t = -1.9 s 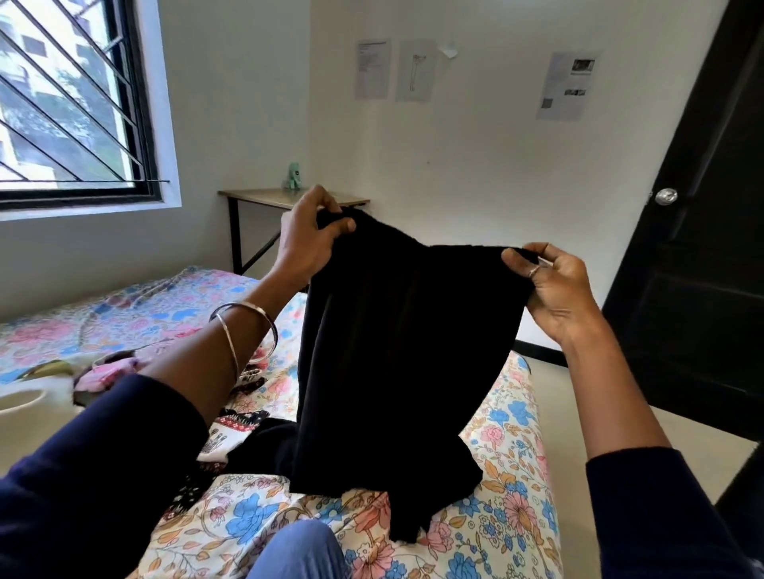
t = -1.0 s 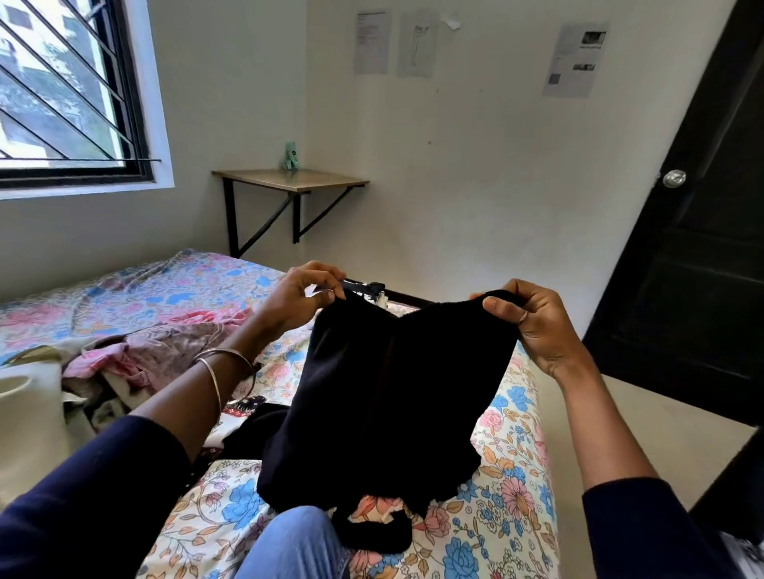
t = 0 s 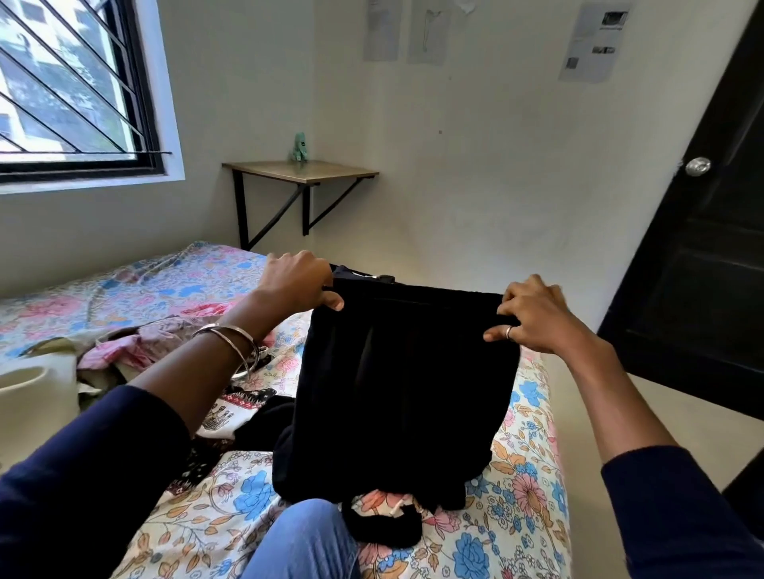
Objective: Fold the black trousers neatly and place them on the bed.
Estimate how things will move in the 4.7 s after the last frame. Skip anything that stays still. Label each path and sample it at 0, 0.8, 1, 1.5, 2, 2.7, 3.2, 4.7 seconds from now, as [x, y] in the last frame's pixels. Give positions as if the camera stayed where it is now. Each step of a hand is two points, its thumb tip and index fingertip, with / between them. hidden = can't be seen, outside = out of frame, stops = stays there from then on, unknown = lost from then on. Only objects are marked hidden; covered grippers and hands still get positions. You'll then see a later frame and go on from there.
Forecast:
black trousers: [394, 400] [397, 382] [394, 389] [394, 410] [412, 412] [379, 409] [361, 422] [406, 357]
left hand: [347, 305]/[328, 284] [350, 267]/[329, 247] [349, 272]/[343, 275] [363, 355]/[372, 324] [422, 334]/[416, 324] [365, 273]/[374, 270] [372, 276]/[384, 272] [472, 188]/[456, 174]
right hand: [483, 336]/[500, 324] [519, 293]/[533, 269] [503, 292]/[508, 306] [472, 271]/[471, 281] [453, 257]/[456, 265] [419, 324]/[405, 306] [355, 348]/[394, 308] [483, 186]/[530, 162]

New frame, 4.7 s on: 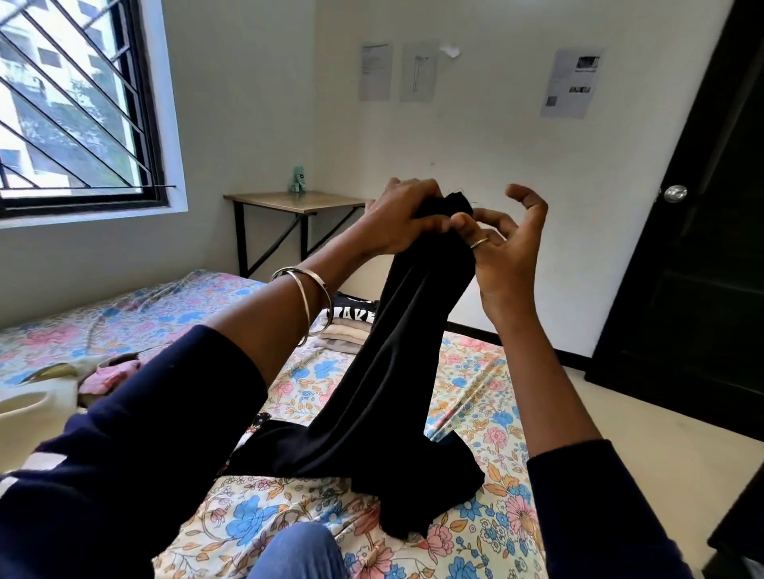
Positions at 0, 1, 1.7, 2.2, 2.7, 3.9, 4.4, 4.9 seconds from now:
black trousers: [392, 376] [390, 296] [421, 283] [472, 282] [382, 318] [399, 375] [418, 369] [346, 445]
left hand: [448, 220]/[435, 208] [500, 75]/[484, 56] outside outside [357, 42]/[343, 11] [283, 222]/[273, 209] [248, 311]/[232, 302] [160, 413]/[170, 394]
right hand: [455, 219]/[497, 198] [358, 317]/[381, 323] [471, 301]/[476, 311] [513, 275]/[515, 278] [452, 385]/[426, 389] [516, 403]/[523, 384] [493, 409]/[491, 388] [402, 536]/[394, 502]

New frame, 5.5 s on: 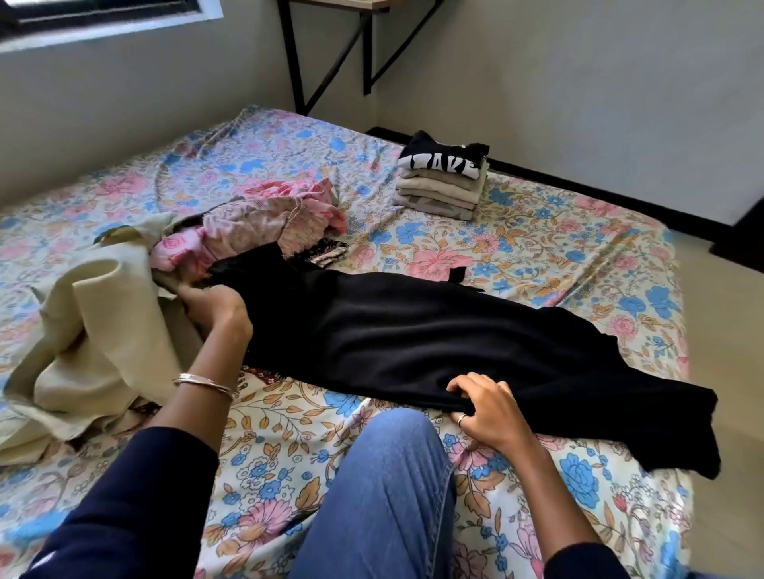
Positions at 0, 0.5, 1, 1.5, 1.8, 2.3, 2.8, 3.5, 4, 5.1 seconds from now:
black trousers: [436, 346] [431, 342] [458, 353] [461, 357] [458, 359] [475, 351] [450, 344] [462, 353] [470, 366] [463, 364]
left hand: [209, 292]/[196, 277] [532, 407]/[534, 379] [553, 403]/[559, 395] [543, 435]/[556, 435] [561, 483]/[568, 432] [489, 364]/[498, 381] [471, 363]/[450, 369] [551, 449]/[552, 413] [555, 456]/[532, 461] [589, 423]/[578, 377]
right hand: [455, 414]/[449, 392] [541, 426]/[530, 402] [619, 400]/[604, 422] [690, 431]/[711, 425] [704, 434]/[706, 428] [645, 268]/[595, 281] [627, 429]/[656, 436] [679, 460]/[718, 495] [745, 477]/outside [711, 417]/[725, 423]

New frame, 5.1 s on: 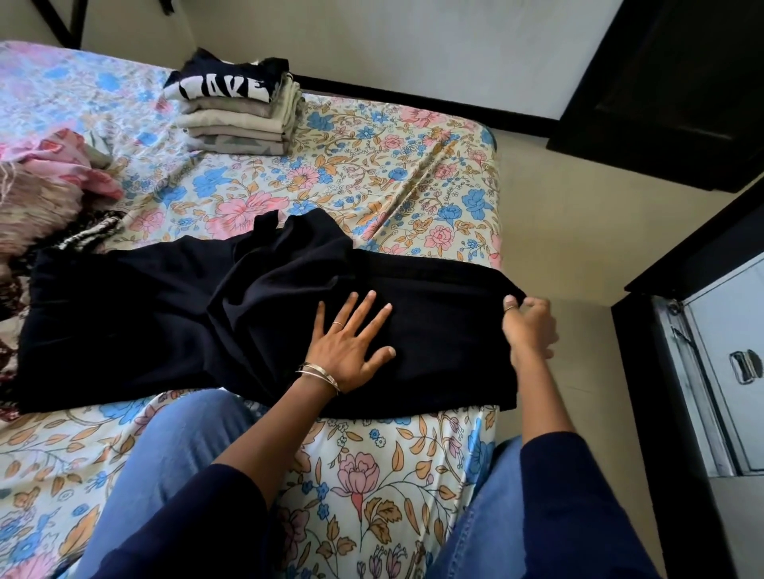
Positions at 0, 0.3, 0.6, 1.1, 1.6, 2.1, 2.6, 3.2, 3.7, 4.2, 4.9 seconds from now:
black trousers: [272, 320] [268, 319] [262, 319] [276, 324] [282, 324] [270, 314] [267, 314] [265, 315] [279, 316] [284, 315] [296, 315]
left hand: [392, 344]/[386, 301] [377, 281]/[376, 258] [361, 270]/[362, 267] [349, 234]/[353, 238] [365, 244]/[355, 247] [346, 220]/[340, 207] [391, 310]/[383, 286] [337, 295]/[338, 275] [311, 270]/[314, 261] [276, 302]/[257, 278] [272, 293]/[249, 274]
right hand: [508, 303]/[521, 304] [472, 292]/[473, 276] [474, 272]/[470, 269] [470, 267]/[469, 266] [470, 260]/[483, 256] [496, 242]/[497, 218] [511, 339]/[512, 361] [456, 318]/[467, 303] [323, 241]/[333, 253] [498, 291]/[510, 291] [567, 288]/[573, 285]

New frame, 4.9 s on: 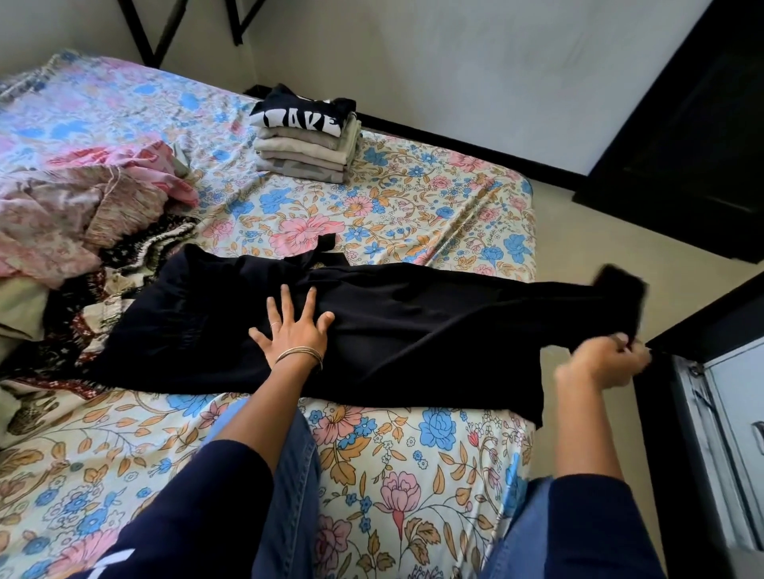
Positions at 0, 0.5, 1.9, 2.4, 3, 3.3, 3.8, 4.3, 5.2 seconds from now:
black trousers: [340, 332] [342, 334] [331, 338] [316, 329] [312, 333] [312, 333] [292, 322] [313, 324] [321, 330]
left hand: [331, 310]/[310, 290] [354, 321]/[342, 287] [162, 263]/[164, 243] [96, 227]/[101, 220] [231, 290]/[217, 264] [241, 303]/[212, 271] [467, 410]/[468, 383] [479, 380]/[479, 378] [491, 309]/[492, 315]
right hand: [612, 338]/[616, 336] [488, 332]/[490, 312] [332, 272]/[365, 283] [351, 252]/[340, 229] [333, 305]/[336, 293] [359, 307]/[364, 286] [537, 405]/[540, 424] [578, 422]/[575, 414] [605, 365]/[603, 359]

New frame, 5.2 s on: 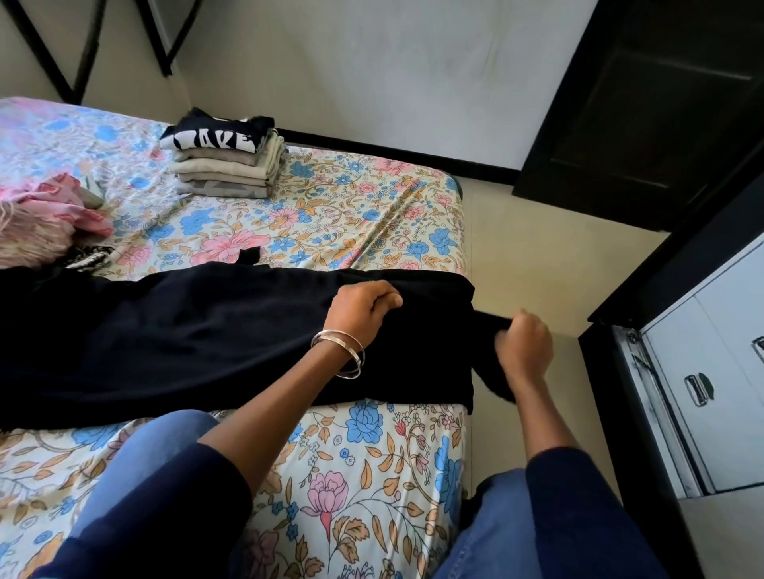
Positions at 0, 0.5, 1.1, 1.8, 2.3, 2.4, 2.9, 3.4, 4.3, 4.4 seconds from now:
black trousers: [239, 340] [223, 337] [242, 338] [232, 337] [180, 329] [170, 334] [156, 349] [150, 354] [133, 347] [136, 344]
left hand: [394, 295]/[397, 301] [392, 280]/[395, 286] [400, 406]/[393, 381] [384, 376]/[386, 347] outside/[67, 321] outside/[43, 347] outside outside [289, 349]/[272, 341] [272, 347]/[269, 342]
right hand: [516, 336]/[515, 330] [537, 293]/[524, 268] [467, 393]/[460, 420] [475, 321]/[505, 309] [120, 405]/[81, 393] [120, 394]/[100, 386] [150, 327]/[148, 312] [79, 311]/[8, 271] [284, 310]/[293, 319] [285, 312]/[298, 332]

